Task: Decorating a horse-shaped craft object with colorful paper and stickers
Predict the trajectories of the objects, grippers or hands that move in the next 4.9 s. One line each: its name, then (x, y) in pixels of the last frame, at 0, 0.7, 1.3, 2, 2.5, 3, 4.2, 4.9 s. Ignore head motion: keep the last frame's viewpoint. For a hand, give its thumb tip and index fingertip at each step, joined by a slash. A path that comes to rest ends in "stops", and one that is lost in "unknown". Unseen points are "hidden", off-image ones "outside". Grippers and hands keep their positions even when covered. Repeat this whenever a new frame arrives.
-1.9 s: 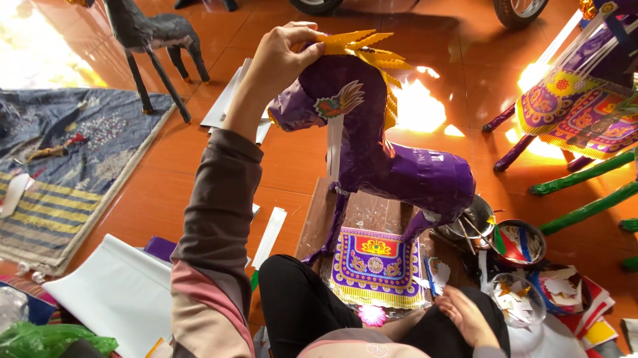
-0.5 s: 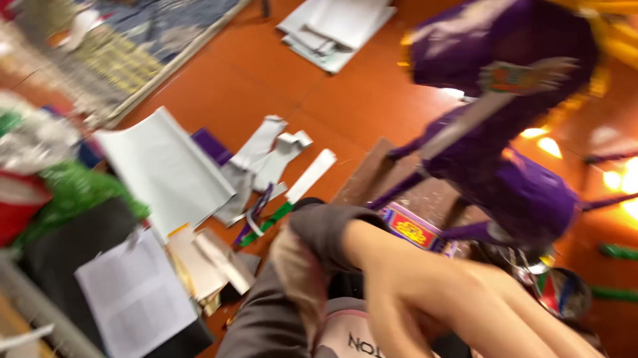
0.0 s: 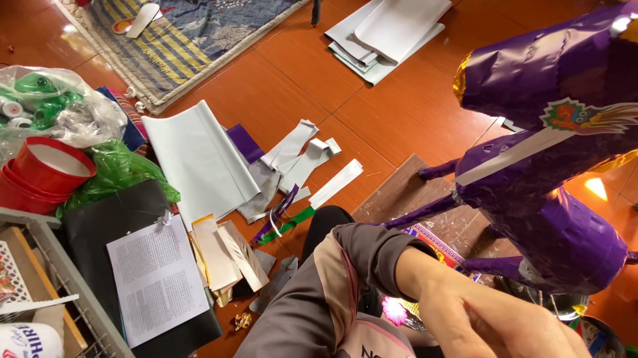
small purple paper scrap: (375, 219) (375, 219) (375, 219) (380, 225) (363, 190) (364, 194) (355, 196) (355, 196)
left hand: outside (393, 239)/(396, 236) (360, 228)/(365, 227) (373, 226)/(372, 228) (361, 205)/(359, 196) (361, 197)/(361, 197) (324, 228)/(325, 217) (262, 255)/(255, 249)

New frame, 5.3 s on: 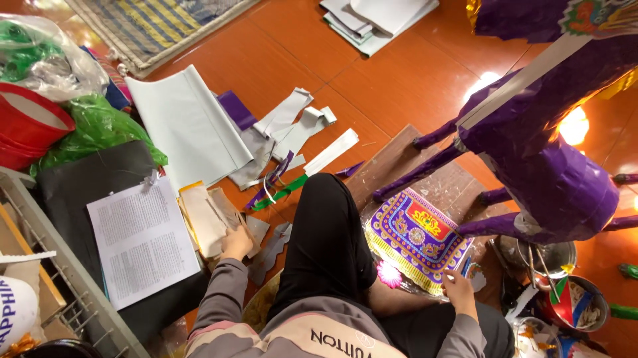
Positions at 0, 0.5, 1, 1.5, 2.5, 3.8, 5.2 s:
left hand: (249, 237)/(241, 232) (241, 226)/(239, 228) (259, 224)/(256, 217) (327, 189)/(332, 185) (352, 184)/(351, 184) stops

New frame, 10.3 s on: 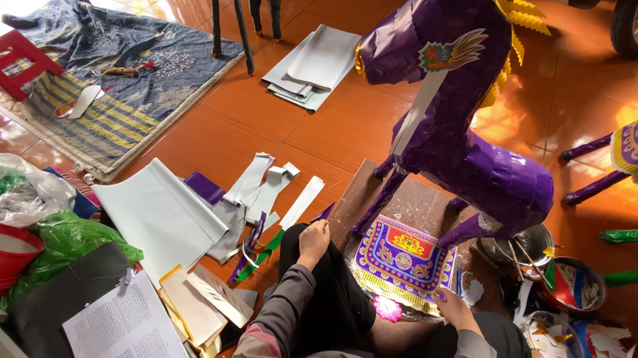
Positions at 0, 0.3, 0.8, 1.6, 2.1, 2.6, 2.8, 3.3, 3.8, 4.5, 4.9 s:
left hand: (327, 226)/(328, 226) (327, 225)/(327, 226) (327, 225)/(328, 227) (274, 245)/(271, 237) (265, 265)/(268, 271) (327, 233)/(320, 245) (329, 231)/(322, 241) (331, 225)/(325, 233) (331, 223)/(326, 230) (330, 223)/(325, 230) (337, 222)/(329, 226)
right hand: (433, 293)/(433, 292) (433, 293)/(433, 291) (433, 294)/(434, 292) (430, 293)/(431, 291) (427, 293)/(428, 290) (429, 292)/(429, 291) (436, 292)/(434, 288) (436, 289)/(434, 281) (464, 287)/(466, 281) (461, 289)/(459, 284) outside

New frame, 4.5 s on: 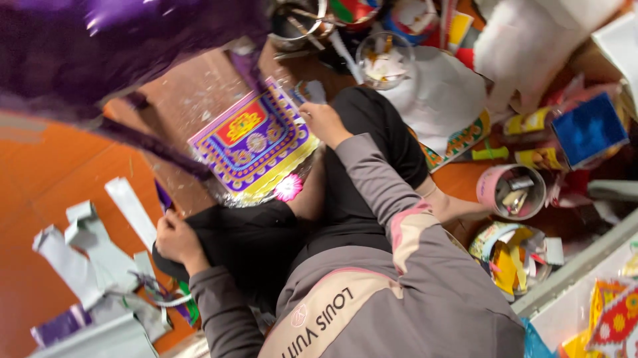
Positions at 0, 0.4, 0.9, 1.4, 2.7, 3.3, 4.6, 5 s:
grey paper cutout chain: (514, 193) (514, 193) (514, 193) (520, 190) (249, 210) (244, 202) (236, 189) (238, 190)
left hand: (167, 212)/(175, 219) (173, 200)/(176, 208) (190, 195)/(192, 201) (189, 183)/(188, 185) (225, 203)/(250, 197) (222, 197)/(216, 189) (242, 190)/(237, 183) (243, 193)/(237, 185)
right hand: (302, 113)/(298, 111) (401, 116)/(399, 111) (541, 232)/(537, 233) (501, 182)/(502, 186) (252, 208)/(237, 203) (262, 183)/(258, 179) (247, 193)/(249, 189) (248, 182)/(251, 184)

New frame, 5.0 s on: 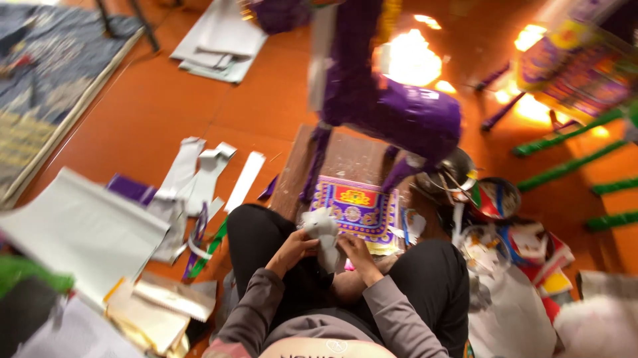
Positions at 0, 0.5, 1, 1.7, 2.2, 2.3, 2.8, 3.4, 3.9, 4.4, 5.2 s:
grey paper cutout chain: (323, 237) (327, 234) (324, 239) (282, 242) (279, 236) (285, 236) (293, 236) (269, 252) (263, 245) (267, 245) (332, 221)
left hand: (323, 241)/(323, 233) (318, 239)/(321, 231) (319, 236)/(322, 226) (232, 247)/(230, 233) (246, 239)/(244, 231) (270, 243)/(265, 237) (280, 247)/(278, 232) (258, 268)/(255, 258) (257, 246)/(249, 255) (264, 242)/(259, 241) (251, 233)/(242, 222)
right hand: (335, 238)/(335, 242) (340, 234)/(342, 235) (342, 236)/(340, 234) (332, 240)/(330, 239) (325, 244)/(325, 243) (326, 244)/(325, 243) (328, 251)/(328, 249) (309, 257)/(314, 264) (285, 228)/(288, 237) (293, 230)/(296, 238) (334, 205)/(334, 215)

